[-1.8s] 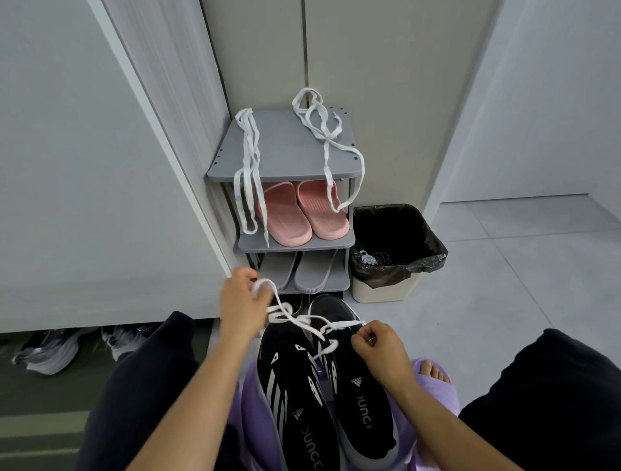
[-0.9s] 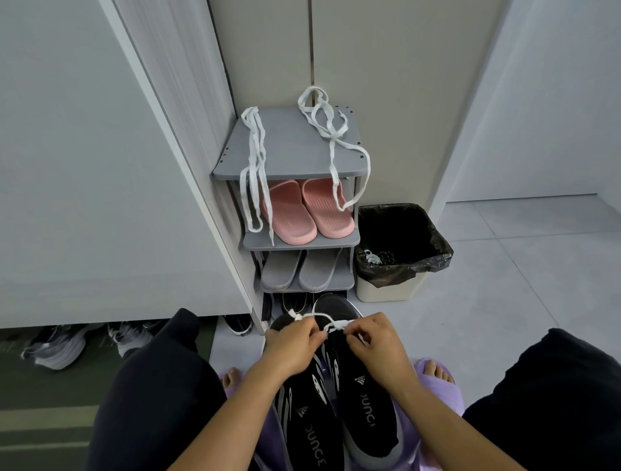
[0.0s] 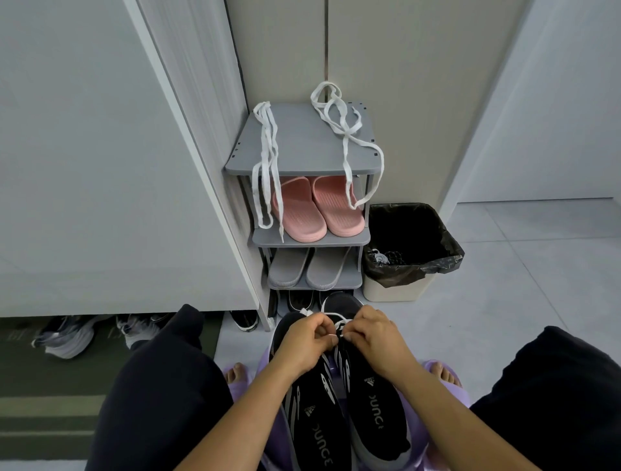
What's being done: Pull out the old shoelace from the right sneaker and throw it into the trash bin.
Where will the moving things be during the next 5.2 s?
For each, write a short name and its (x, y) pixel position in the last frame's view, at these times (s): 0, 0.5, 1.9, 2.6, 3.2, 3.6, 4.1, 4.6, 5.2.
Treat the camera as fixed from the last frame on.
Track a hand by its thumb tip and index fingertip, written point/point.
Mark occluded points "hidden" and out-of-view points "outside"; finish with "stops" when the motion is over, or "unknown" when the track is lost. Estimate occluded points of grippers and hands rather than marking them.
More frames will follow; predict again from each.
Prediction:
old white shoelace: (337, 321) (344, 322) (348, 326) (356, 318) (366, 319) (370, 322) (360, 327) (358, 321) (358, 311)
left hand: (338, 338)/(337, 334) (312, 312)/(316, 304) (352, 345)/(338, 317) (350, 347)/(345, 321) (350, 345)/(347, 319) (350, 346)/(348, 318) (350, 346)/(349, 317) (359, 343)/(355, 323) (318, 305)/(325, 308)
right hand: (344, 329)/(340, 332) (366, 322)/(364, 315) (365, 315)/(364, 315) (365, 298)/(375, 298) (373, 320)/(387, 326) (377, 311)/(382, 321) (378, 314)/(383, 325) (370, 315)/(358, 309) (402, 286)/(399, 296)

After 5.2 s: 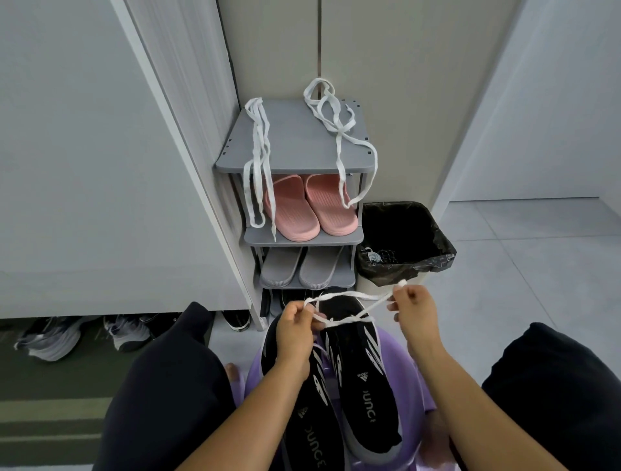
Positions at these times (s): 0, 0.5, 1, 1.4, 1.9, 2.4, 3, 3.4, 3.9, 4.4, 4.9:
old white shoelace: (351, 311) (342, 309) (345, 313) (339, 310) (339, 312) (356, 314) (356, 313) (342, 312) (350, 314) (331, 306) (331, 326)
left hand: (311, 305)/(318, 308) (324, 314)/(329, 317) (321, 315)/(326, 319) (317, 312)/(323, 317) (315, 309)/(321, 314) (316, 309)/(322, 315) (317, 308)/(323, 316) (320, 308)/(325, 317) (327, 312)/(333, 322) (312, 296)/(318, 302) (333, 330)/(330, 320)
right hand: (396, 285)/(392, 295) (349, 315)/(356, 318) (362, 302)/(364, 311) (342, 318)/(355, 324) (349, 316)/(356, 314) (403, 276)/(402, 279) (400, 273)/(398, 279) (351, 315)/(357, 315) (377, 293)/(376, 297) (352, 336)/(357, 321) (355, 332)/(357, 322)

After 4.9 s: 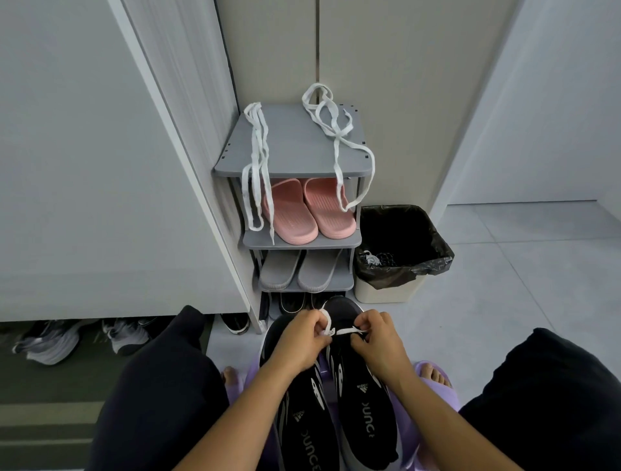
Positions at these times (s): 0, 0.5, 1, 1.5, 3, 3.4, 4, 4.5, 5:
old white shoelace: (329, 328) (310, 294) (317, 305) (318, 319) (295, 308) (317, 320) stops
left hand: (331, 333)/(328, 322) (296, 282)/(299, 279) (306, 276)/(306, 293) (330, 315)/(319, 300) (301, 284)/(305, 283) (331, 323)/(325, 319) (328, 327)/(329, 325) stops
right hand: (353, 335)/(355, 324) (351, 334)/(356, 327) (350, 334)/(359, 325) (349, 336)/(357, 326) (348, 335)/(352, 324) (339, 331)/(339, 328) (339, 332)/(339, 342) (338, 330)/(338, 332) (340, 324)/(336, 329)

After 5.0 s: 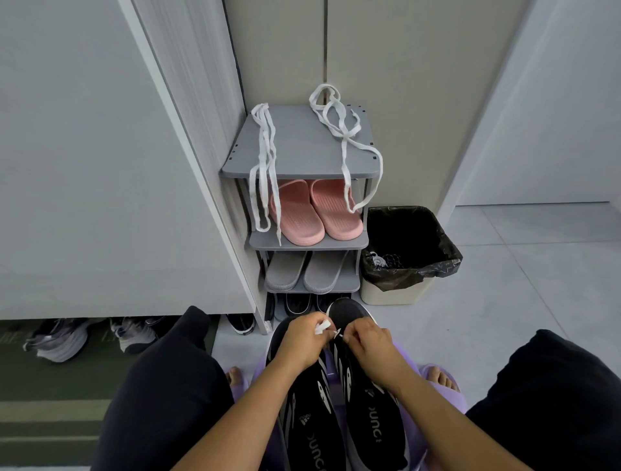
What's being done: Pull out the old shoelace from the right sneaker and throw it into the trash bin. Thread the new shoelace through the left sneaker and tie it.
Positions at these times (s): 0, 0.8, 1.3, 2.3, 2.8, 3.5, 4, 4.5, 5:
old white shoelace: (323, 326) (318, 320) (268, 280) (330, 247) (366, 313) (399, 224) (389, 252) stops
black sneaker with white stripes: (368, 391) (368, 392) (362, 383) (362, 383) (362, 383) (362, 383) (363, 381) (365, 372) (359, 360)
black sneaker with white stripes: (309, 409) (309, 409) (309, 409) (309, 409) (309, 409) (304, 366) (303, 391) (308, 381) (305, 364)
left hand: (333, 328)/(334, 328) (332, 284)/(333, 290) (288, 242)/(282, 222) (351, 169)/(341, 192) (372, 317)/(384, 303) (302, 333)/(287, 314) (279, 351)/(260, 352) (273, 333)/(265, 350) (304, 320)/(286, 319)
right hand: (347, 326)/(342, 331) (334, 338)/(331, 306) (377, 308)/(375, 312) (366, 326)/(367, 357) (374, 284)/(341, 290) (403, 213)/(402, 227) (373, 338)/(383, 333) (393, 328)/(409, 338) (375, 322)/(394, 330)

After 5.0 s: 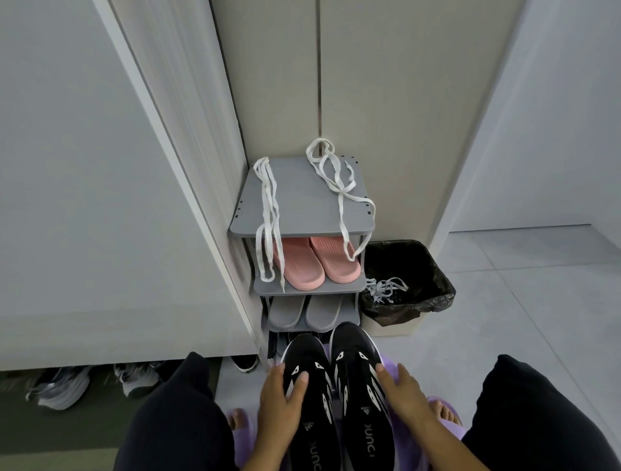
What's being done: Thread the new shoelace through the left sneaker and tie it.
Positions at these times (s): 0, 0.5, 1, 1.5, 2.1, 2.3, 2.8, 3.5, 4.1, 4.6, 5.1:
new white shoelace: (342, 190) (340, 190) (333, 244) (361, 330) (362, 374) (364, 366) (367, 372) (369, 382) stops
black sneaker with white stripes: (362, 400) (363, 416) stops
black sneaker with white stripes: (310, 408) (310, 382) (308, 417) stops
left hand: (309, 369)/(291, 365) (307, 367)/(299, 355) (331, 252)/(354, 266) (387, 367)/(392, 379) (349, 339)/(338, 303) (354, 313)/(357, 313) (348, 308)/(355, 312) (338, 309)/(348, 309) (321, 310)/(326, 310) (353, 306)/(347, 305) (392, 336)/(392, 315)
right hand: (376, 365)/(394, 369) (332, 247)/(334, 248) (317, 421)/(321, 419) (373, 306)/(344, 335) (351, 307)/(353, 314) (373, 271)/(376, 279) (371, 298)/(366, 285) (362, 320)/(362, 309) (375, 297)/(375, 301) (354, 298)/(355, 304) (364, 273)/(365, 279)

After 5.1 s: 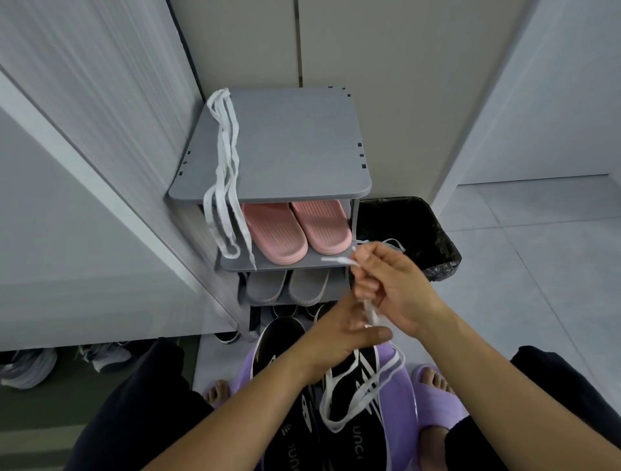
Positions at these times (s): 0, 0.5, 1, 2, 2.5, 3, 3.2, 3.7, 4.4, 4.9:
new white shoelace: (361, 379) (368, 369) (373, 374) (376, 396) (374, 394) (376, 394) (376, 395) (375, 399) (364, 396) (362, 390)
left hand: (391, 332)/(390, 303) (341, 328)/(323, 315) (367, 353)/(361, 347) (355, 337)/(351, 328) (351, 338)/(350, 323) (355, 336)/(353, 333) (351, 334)/(350, 333) (334, 326)/(331, 324) (310, 300)/(314, 301) (319, 292)/(324, 293)
right hand: (356, 251)/(357, 259) (385, 267)/(386, 274) (371, 292)/(371, 293) (365, 326)/(369, 333) (361, 327)/(375, 333) (358, 334)/(374, 341) (354, 340)/(364, 343) (354, 348)/(367, 342) (345, 348)/(359, 333) (352, 303)/(354, 316)

